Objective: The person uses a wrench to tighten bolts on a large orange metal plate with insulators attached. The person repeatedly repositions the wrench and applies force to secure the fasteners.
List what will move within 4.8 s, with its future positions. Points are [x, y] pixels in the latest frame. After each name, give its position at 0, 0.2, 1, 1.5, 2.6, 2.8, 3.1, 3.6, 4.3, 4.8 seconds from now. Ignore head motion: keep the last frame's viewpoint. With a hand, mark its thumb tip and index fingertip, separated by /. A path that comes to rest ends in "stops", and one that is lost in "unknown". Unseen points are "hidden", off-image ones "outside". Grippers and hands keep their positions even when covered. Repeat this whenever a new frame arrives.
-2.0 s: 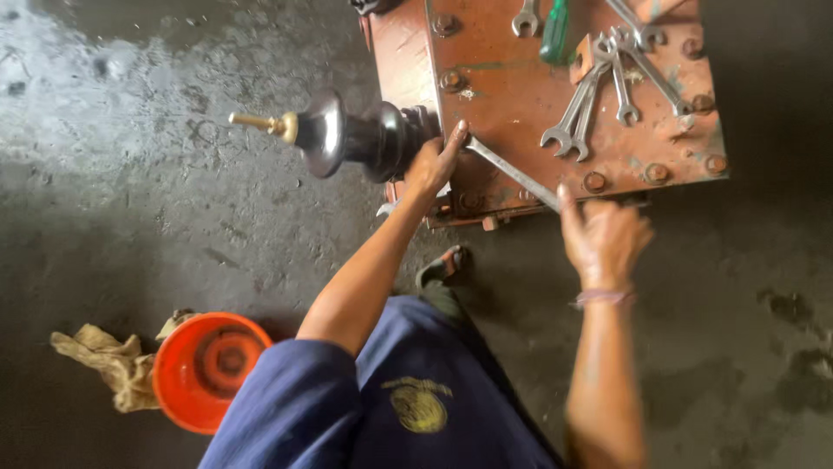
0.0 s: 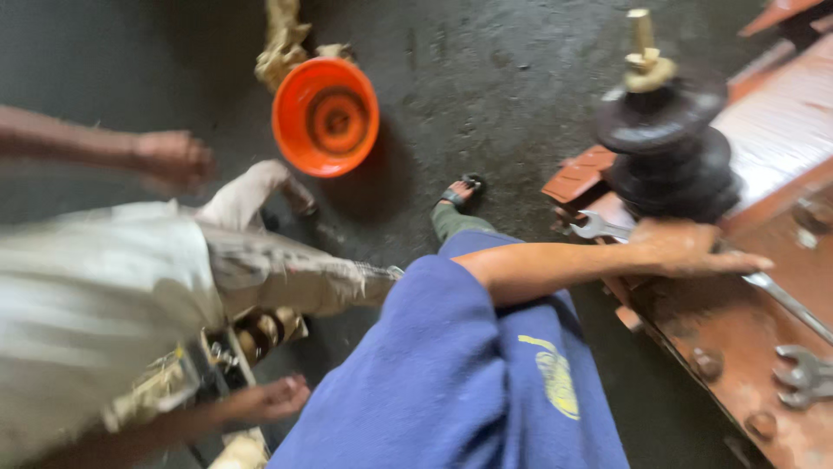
long steel combination wrench: hidden hidden [784, 327] outside [762, 324] [750, 317] [758, 321] [759, 319] [745, 282] [761, 275]
steel double open-ended wrench: [644, 238] [620, 235] [593, 223] [621, 204] [594, 217] [587, 210] [587, 211] [585, 211] hidden hidden
left hand: [764, 271]/[687, 266] [752, 266]/[682, 257] [720, 249]/[670, 236] [774, 236]/[710, 219] [707, 238]/[673, 231] [700, 232]/[665, 226] [702, 230]/[667, 228] [704, 229]/[668, 226] [688, 197]/[653, 198] [716, 198]/[668, 202]

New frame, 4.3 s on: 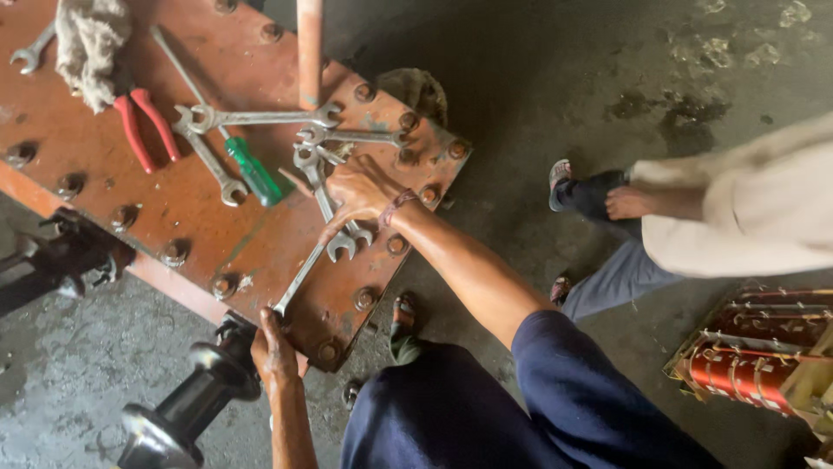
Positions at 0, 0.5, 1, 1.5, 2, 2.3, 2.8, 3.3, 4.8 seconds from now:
long steel combination wrench: [314, 257] [303, 253] [313, 254] [349, 232] [331, 241] [330, 227] [341, 221] [396, 263] [372, 261]
steel double open-ended wrench: hidden hidden [270, 369] [294, 378] [294, 364] [285, 354] [285, 368] [304, 384] [345, 335]
left hand: [265, 312]/[282, 319] [252, 307]/[276, 317] [250, 289]/[273, 298] [284, 305]/[298, 311] [278, 294]/[284, 300] [268, 283]/[280, 292] [257, 292]/[262, 291] [304, 341]/[311, 343] [312, 316]/[323, 311]
right hand: [336, 247]/[361, 204] [324, 246]/[341, 200] [324, 243]/[338, 218] [361, 220]/[399, 189] [328, 246]/[360, 219] [329, 228]/[364, 202] [354, 204]/[403, 188] [363, 283]/[400, 259] [387, 291]/[383, 275]

